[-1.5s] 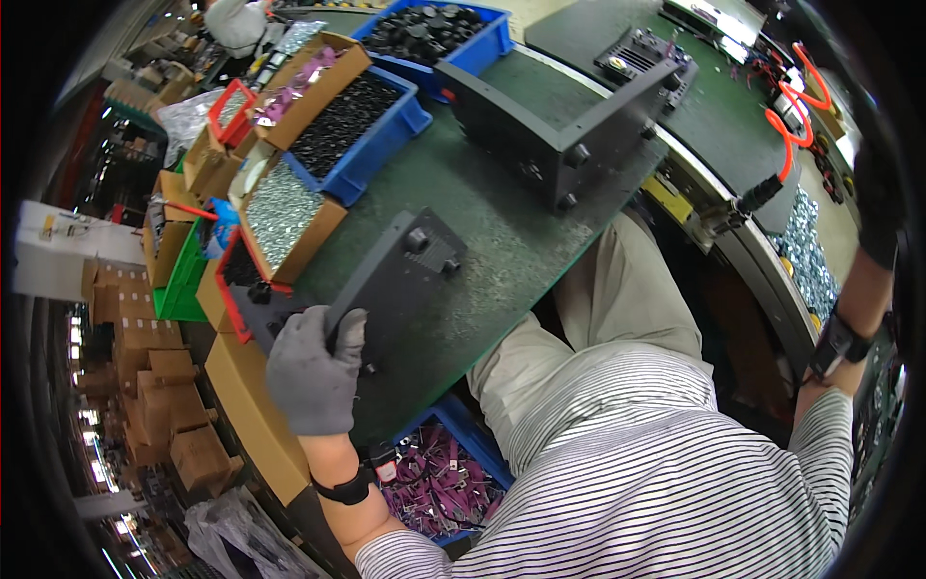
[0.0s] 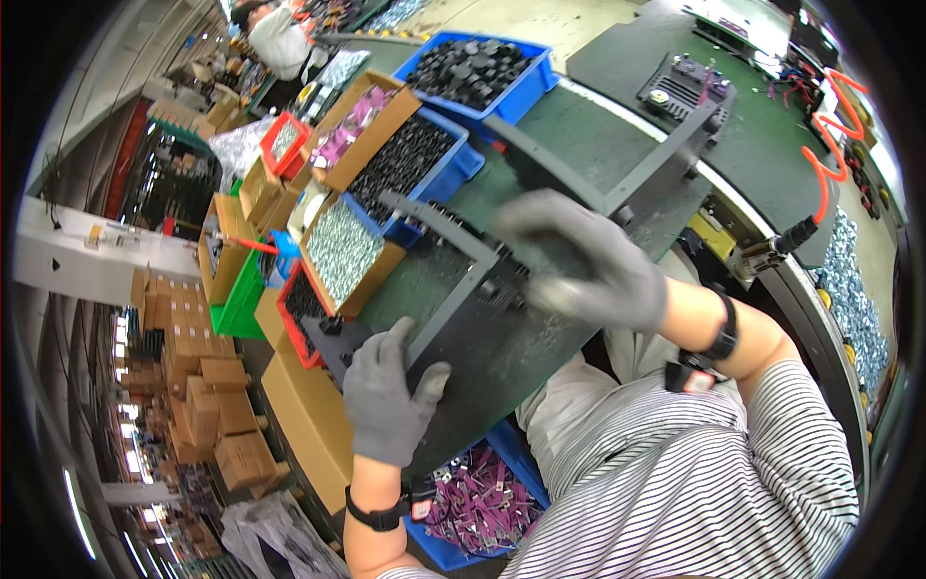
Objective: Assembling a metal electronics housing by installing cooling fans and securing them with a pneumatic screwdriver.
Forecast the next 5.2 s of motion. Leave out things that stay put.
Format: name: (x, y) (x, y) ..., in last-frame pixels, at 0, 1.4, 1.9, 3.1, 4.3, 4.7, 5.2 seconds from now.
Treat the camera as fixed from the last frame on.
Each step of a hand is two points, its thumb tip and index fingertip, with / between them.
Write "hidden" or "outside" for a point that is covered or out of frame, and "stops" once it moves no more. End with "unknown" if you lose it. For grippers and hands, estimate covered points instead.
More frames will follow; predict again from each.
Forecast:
dark gray metal housing: (451, 321) (425, 336) stops
dark gray metal housing: (637, 181) (591, 206) (592, 193) (578, 200) stops
black front panel with circuit board: (686, 90) (677, 75) (630, 101) (593, 101) stops
pneumatic screwdriver with orange hose: (767, 253) (767, 253) (767, 253) (767, 253) (793, 263) (779, 295) (727, 305)
left hand: (450, 362)/(405, 330) (583, 221)/(553, 204) (590, 218)/(552, 214) (292, 367)/(284, 358) (295, 316)/(295, 309) (266, 325)/(265, 310) (443, 329)/(451, 293)
right hand: (540, 294)/(517, 230) (700, 76)/(691, 51) (635, 101)/(639, 118) (771, 278)/(753, 267) (781, 278)/(768, 261) (795, 330)/(775, 292) (720, 314)/(701, 296)

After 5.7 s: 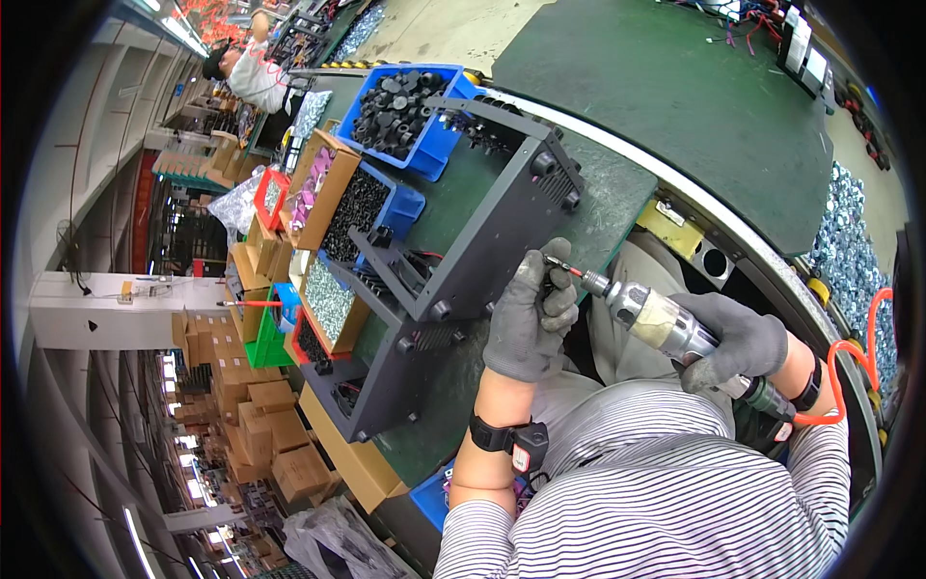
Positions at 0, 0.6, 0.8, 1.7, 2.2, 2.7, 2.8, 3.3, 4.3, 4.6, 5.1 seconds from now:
dark gray metal housing: (485, 232) (485, 232) (485, 232) (510, 227) (444, 246) (481, 241) stops
pneumatic screwdriver with orange hose: (680, 333) (693, 322) (701, 318) (680, 235) (681, 234) (713, 293) (697, 314) (671, 340) (677, 339) (691, 327) (694, 253)
left hand: (527, 254)/(562, 245) (543, 239)/(575, 234) (550, 246)/(580, 234) (521, 141)/(492, 171) (517, 134)/(496, 161) (537, 278)/(555, 264) (543, 292)/(566, 276) (530, 295)/(553, 271) (547, 266)/(566, 274) (564, 273)/(578, 276) (546, 195)/(499, 169)
right hand: (685, 397)/(660, 341) (696, 385)/(669, 330) (715, 381)/(670, 330) (691, 265)/(666, 205) (703, 248)/(681, 190) (739, 321)/(718, 242) (731, 356)/(706, 273) (689, 406)/(664, 322) (683, 401)/(651, 345) (698, 383)/(660, 338) (676, 286)/(655, 245)

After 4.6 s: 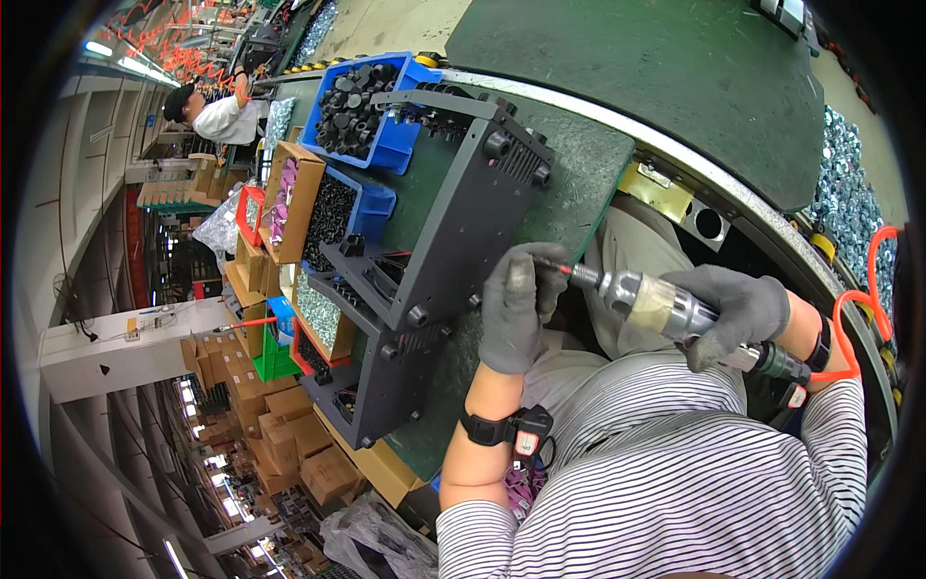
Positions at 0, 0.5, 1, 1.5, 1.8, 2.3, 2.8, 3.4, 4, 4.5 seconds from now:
dark gray metal housing: (456, 229) (461, 229) (470, 241) (458, 240) (459, 223) (459, 223) (459, 223) (459, 223) (459, 223) (466, 229)
pneumatic screwdriver with orange hose: (680, 316) (680, 229) (676, 223) (682, 228) (699, 268) (671, 308) (655, 321) (666, 323) (690, 242) (670, 234)
left hand: (538, 260)/(557, 260) (509, 177)/(456, 156) (499, 191)/(489, 171) (499, 162)/(477, 159) (495, 249)/(512, 221) (517, 266)/(526, 243) (494, 268)/(519, 254) (513, 257)/(540, 254) (510, 214)/(470, 181) (488, 214)/(468, 211)
right hand: (696, 369)/(652, 319) (664, 261)/(639, 215) (653, 249)/(630, 208) (657, 257)/(636, 207) (695, 320)/(663, 255) (670, 369)/(640, 298) (657, 389)/(623, 322) (667, 386)/(633, 323) (671, 274)/(652, 228) (653, 259)/(629, 217)

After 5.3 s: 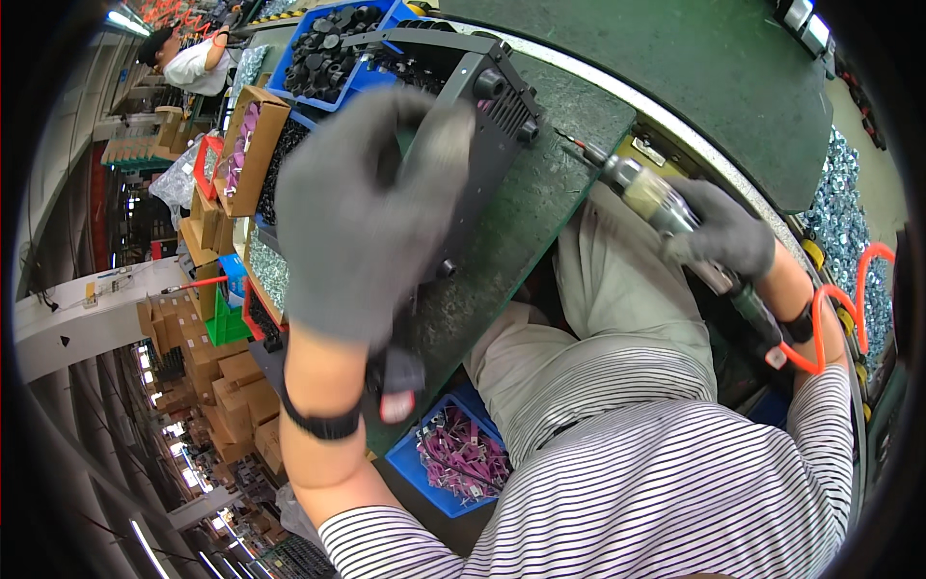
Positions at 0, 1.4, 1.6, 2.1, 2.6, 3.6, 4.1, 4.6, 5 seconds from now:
dark gray metal housing: (272, 362) (272, 362) (272, 362) (304, 391) (318, 377) (342, 355) stops
pneumatic screwdriver with orange hose: (687, 234) (551, 402) (519, 407) (490, 383) (482, 390) (538, 374) (536, 374) (535, 386) (538, 391)
left hand: (459, 157)/(430, 130) (401, 346)/(426, 324) (390, 346)/(411, 329) (308, 315)/(309, 323) (325, 303)/(328, 330) (428, 322)/(443, 300) (412, 339)/(428, 316) (402, 346)/(418, 321) (397, 341)/(417, 325)
right hand: (666, 261)/(642, 207) (553, 460)/(528, 390) (519, 470)/(494, 385) (477, 428)/(468, 357) (456, 427)/(456, 356) (537, 437)/(516, 356) (537, 438)/(513, 360) (539, 448)/(510, 373) (540, 453)/(512, 379)

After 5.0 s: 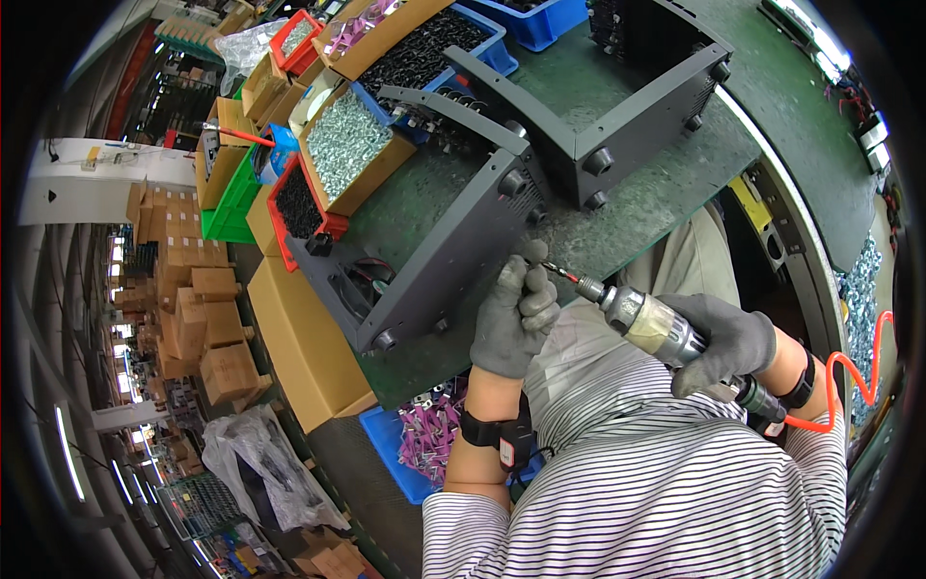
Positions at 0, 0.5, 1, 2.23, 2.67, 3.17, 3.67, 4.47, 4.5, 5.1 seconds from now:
pneumatic screwdriver with orange hose: (677, 340) (688, 343) (673, 300) (669, 295) (694, 322) (679, 334) (680, 336) (660, 293) (659, 293) (662, 310)
left hand: (510, 259)/(539, 248) (537, 256)/(560, 263) (512, 220)/(463, 185) (494, 189)/(458, 169) (519, 269)/(545, 260) (507, 244)/(545, 241) (519, 241)/(555, 239) (498, 228)/(471, 219) (495, 227)/(469, 223) (503, 250)/(486, 247)
right hand: (675, 405)/(636, 331) (693, 401)/(640, 333) (666, 331)/(629, 282) (642, 323)/(622, 279) (693, 384)/(657, 314) (671, 396)/(634, 315) (672, 394)/(634, 323) (643, 309)/(622, 278) (643, 310)/(621, 279) (646, 333)/(623, 294)

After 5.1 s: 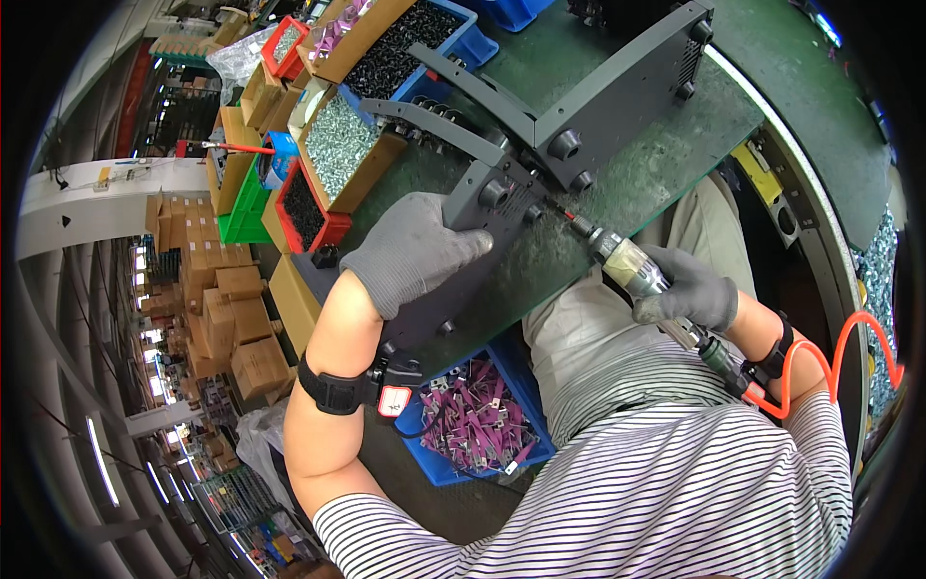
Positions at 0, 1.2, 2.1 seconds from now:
pneumatic screwdriver with orange hose: (658, 292) (746, 265) (829, 294)
left hand: (485, 241)/(473, 237) (261, 190)/(283, 204) (257, 252)/(257, 229)
right hand: (640, 318)/(619, 277) (756, 309)/(728, 241) (817, 274)/(807, 281)

